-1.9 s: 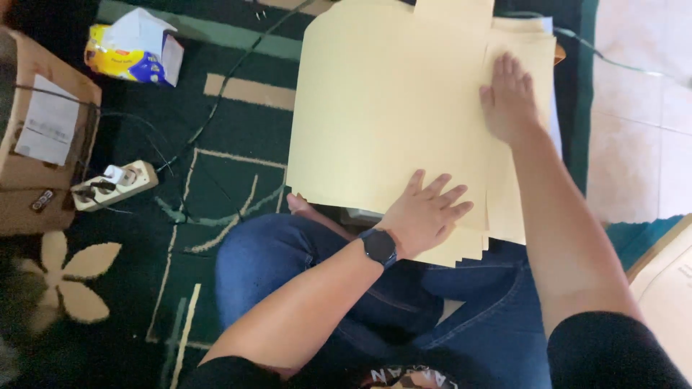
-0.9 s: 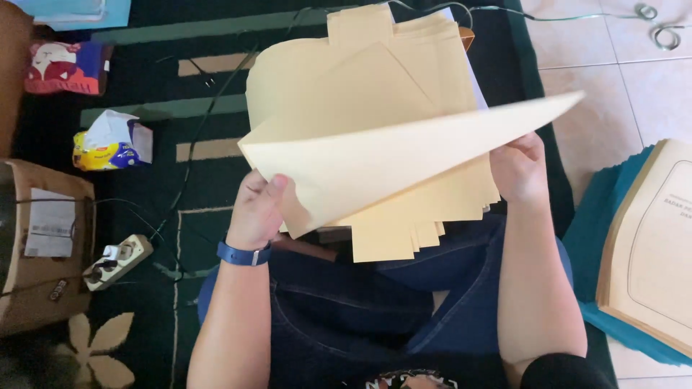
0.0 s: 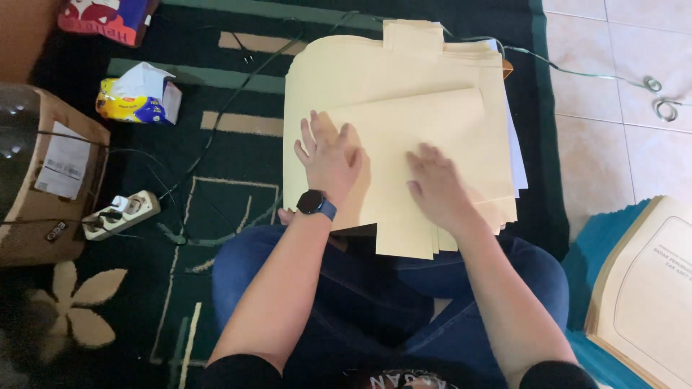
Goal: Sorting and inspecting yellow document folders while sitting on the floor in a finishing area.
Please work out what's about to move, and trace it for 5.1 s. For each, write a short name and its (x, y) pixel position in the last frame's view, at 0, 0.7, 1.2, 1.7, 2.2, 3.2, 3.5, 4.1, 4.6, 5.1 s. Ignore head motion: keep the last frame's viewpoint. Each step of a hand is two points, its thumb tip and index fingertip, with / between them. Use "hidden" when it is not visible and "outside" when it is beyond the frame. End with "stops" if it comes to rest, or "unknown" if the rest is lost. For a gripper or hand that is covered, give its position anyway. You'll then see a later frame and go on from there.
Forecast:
yellow document folder: (402, 157) (388, 152) (394, 152) (449, 151) (660, 174) (676, 312) (655, 297) stops
yellow document folder: (373, 73) (373, 73) (373, 73) (373, 73) (373, 73) (373, 73) (373, 73) (382, 132) (387, 133) (398, 139)
left hand: (359, 151)/(345, 127) (381, 167)/(386, 140) (391, 227)/(388, 164) (359, 201)/(386, 176) (579, 216)/(579, 192) (593, 309)/(599, 287) (520, 261)/(536, 255) (391, 204)/(383, 208) (400, 208)/(413, 181) (401, 218)/(436, 192)
right hand: (411, 182)/(410, 155) (393, 134)/(401, 105) (468, 176)/(489, 152) (590, 181)/(570, 154) (683, 245)/outside outside (593, 289)/(601, 271) (414, 235)/(438, 187) (445, 208)/(432, 197) (531, 209)/(542, 191)

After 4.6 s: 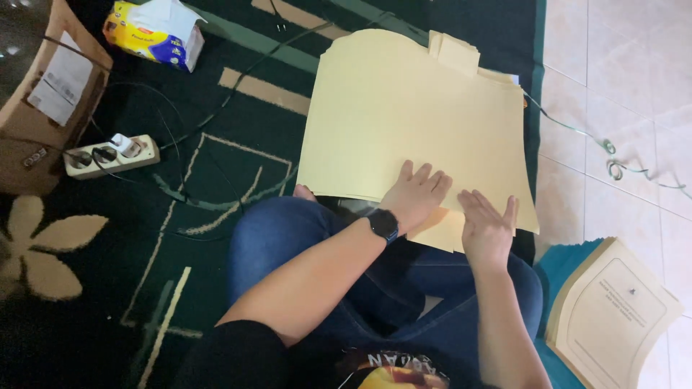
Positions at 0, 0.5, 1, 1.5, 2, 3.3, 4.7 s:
yellow document folder: (416, 130) (430, 137) (421, 140) (396, 128) (404, 132) (418, 160) (415, 161)
left hand: (429, 199)/(446, 176) (429, 207)/(470, 189) (442, 230)/(461, 202) (443, 232)/(458, 209) (442, 233)/(463, 208) (363, 124)/(358, 118) (394, 228)/(416, 187)
right hand: (470, 208)/(459, 195) (559, 221)/(566, 209) (536, 214)/(523, 193) (462, 202)/(466, 182) (485, 131)/(498, 113) (503, 172)/(517, 161) (479, 195)/(499, 182)

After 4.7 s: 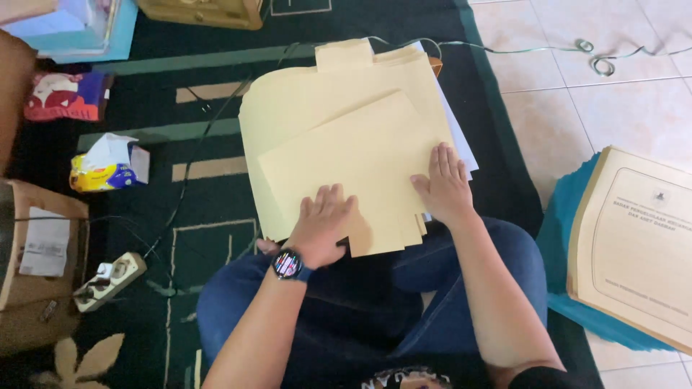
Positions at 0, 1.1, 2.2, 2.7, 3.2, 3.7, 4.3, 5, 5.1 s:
yellow document folder: (351, 168) (670, 238) (603, 234) stops
yellow document folder: (308, 97) (308, 97) (308, 97) (337, 136) (352, 133) (369, 133) (342, 135) (323, 141) (315, 150)
left hand: (346, 246)/(350, 198) (597, 258)/(592, 235) (431, 214)/(442, 189) (375, 242)/(369, 215) (356, 190)/(358, 185) (380, 218)/(378, 195) (370, 209)/(383, 180) (373, 222)/(387, 191) (395, 227)/(386, 183)
right hand: (417, 175)/(436, 151) outside (472, 234)/(472, 204) (395, 239)/(380, 181) (397, 195)/(393, 163) (391, 201)/(389, 195) (391, 194)/(388, 190) (409, 178)/(409, 148) (391, 173)/(380, 160)

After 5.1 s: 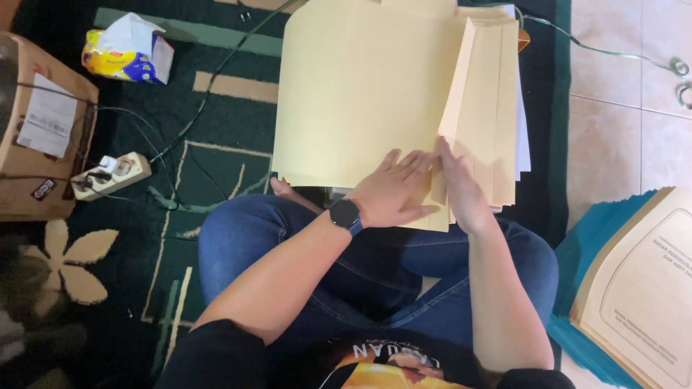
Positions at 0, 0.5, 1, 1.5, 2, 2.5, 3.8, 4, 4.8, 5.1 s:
yellow document folder: (373, 97) (369, 93) (375, 97) (451, 131) (438, 117) (408, 131) (507, 143) (650, 160) outside outside
left hand: (428, 209)/(433, 160) (424, 198)/(435, 169) (424, 194)/(429, 177) (414, 256)/(447, 246) (319, 92)/(324, 83) (358, 126)/(372, 99) (399, 198)/(446, 172) (522, 214)/(530, 204) (634, 344)/(622, 307) (628, 337)/(627, 307)
right hand: (448, 149)/(436, 133) (445, 126)/(456, 97) (456, 80)/(469, 52) (553, 152)/(564, 129) (533, 143)/(546, 126) (412, 157)/(412, 126) (600, 217)/(627, 188) (643, 247)/(669, 204) outside outside

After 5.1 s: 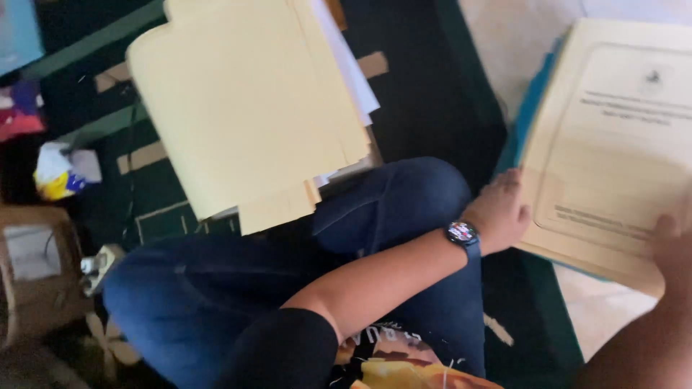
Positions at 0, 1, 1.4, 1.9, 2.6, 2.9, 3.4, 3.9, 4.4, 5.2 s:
yellow document folder: (616, 151) (447, 192) stops
yellow document folder: (249, 108) (200, 121) (196, 122) (207, 114) (189, 132) (188, 134) (193, 135) (175, 147) (210, 132) (181, 166)
left hand: (522, 212)/(515, 180) (256, 232)/(250, 169) (211, 216)/(231, 205) (211, 169)/(218, 169) (229, 206)/(249, 168) (250, 204)/(259, 166) (275, 199)/(258, 154) (267, 199)/(260, 159) (272, 199)/(273, 168) (244, 219)/(264, 200)
right hand: (674, 212)/(676, 219) (285, 220)/(258, 160) (269, 224)/(256, 179) (271, 176)/(245, 165) (288, 127)/(286, 106) (301, 131)/(286, 113) (272, 152)/(280, 134) (224, 160)/(237, 141) (231, 56)/(219, 24) (311, 125)/(307, 105)

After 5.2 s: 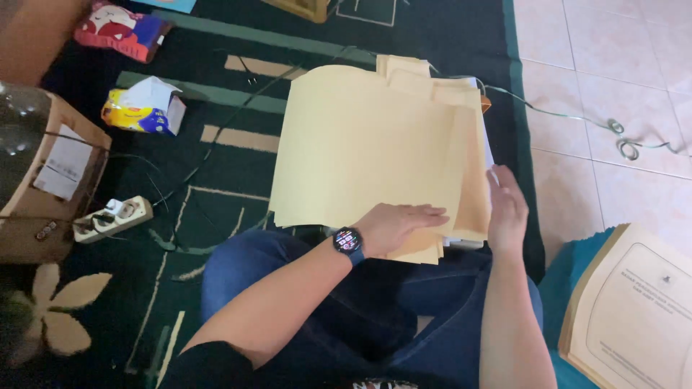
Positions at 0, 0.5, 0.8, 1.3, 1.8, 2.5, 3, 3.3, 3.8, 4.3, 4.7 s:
yellow document folder: (368, 151) (451, 189) (429, 144) (396, 157) (398, 159) (389, 158) (468, 149) (577, 155) (672, 328) (648, 323) (641, 293)
left hand: (415, 223)/(446, 217) (339, 158)/(354, 149) (336, 117)/(341, 108) (333, 130)/(310, 91) (368, 143)/(365, 119) (347, 208)/(366, 175) (385, 189)/(408, 169) (505, 211)/(503, 195) (603, 333)/(594, 307) (589, 334)/(572, 297) (590, 293)/(596, 260)
right hand: (508, 186)/(497, 169) (522, 194)/(535, 173) (503, 185)/(514, 168) (472, 169)/(481, 153) (433, 112)/(450, 93) (441, 172)/(470, 159) (500, 180)/(533, 157) (624, 227)/(645, 209) outside (666, 383)/outside (655, 326)/outside

